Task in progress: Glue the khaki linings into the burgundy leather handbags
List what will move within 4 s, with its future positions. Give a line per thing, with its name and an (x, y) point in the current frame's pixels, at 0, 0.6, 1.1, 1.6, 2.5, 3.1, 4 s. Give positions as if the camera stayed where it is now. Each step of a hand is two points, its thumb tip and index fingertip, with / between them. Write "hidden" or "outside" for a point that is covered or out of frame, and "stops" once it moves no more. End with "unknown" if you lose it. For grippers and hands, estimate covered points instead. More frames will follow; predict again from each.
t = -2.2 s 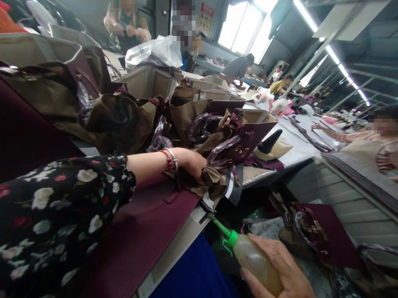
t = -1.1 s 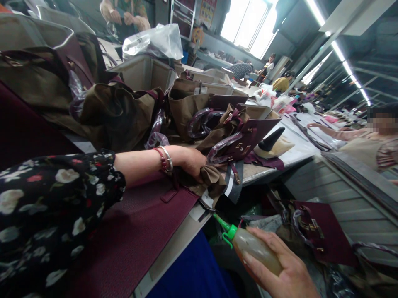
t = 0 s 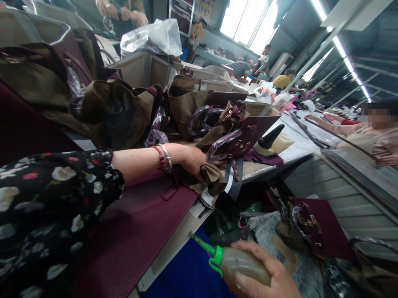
glue bottle with green nozzle: (239, 266) (250, 251) (246, 257) (235, 273) (245, 262) (235, 265) (223, 285)
right hand: (238, 272)/(232, 248) (247, 248)/(245, 231) (241, 260)/(239, 240) (234, 274)/(230, 249) (242, 262)/(240, 241) (230, 273)/(227, 247) (220, 297)/(218, 261)

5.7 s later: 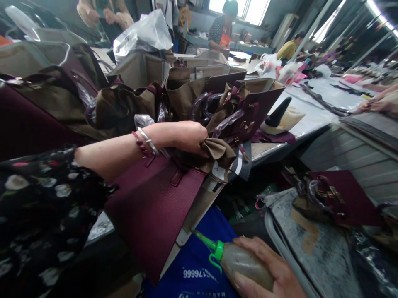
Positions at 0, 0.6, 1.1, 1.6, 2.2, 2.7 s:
glue bottle with green nozzle: (243, 262) (241, 232) (233, 209) (228, 200) (226, 202) (225, 206)
burgundy handbag with khaki lining: (163, 199) (169, 157) (174, 159) (174, 162) (172, 166) (172, 169)
left hand: (208, 156)/(196, 149) (207, 120)/(183, 110) (196, 121)/(185, 118) (182, 135)/(172, 133) (175, 141)/(172, 138) (172, 141)/(169, 141)
right hand: (238, 274)/(233, 245) (236, 237)/(233, 216) (229, 211)/(230, 196) (225, 204)/(225, 191) (224, 204)/(223, 192) (222, 207)/(221, 194)

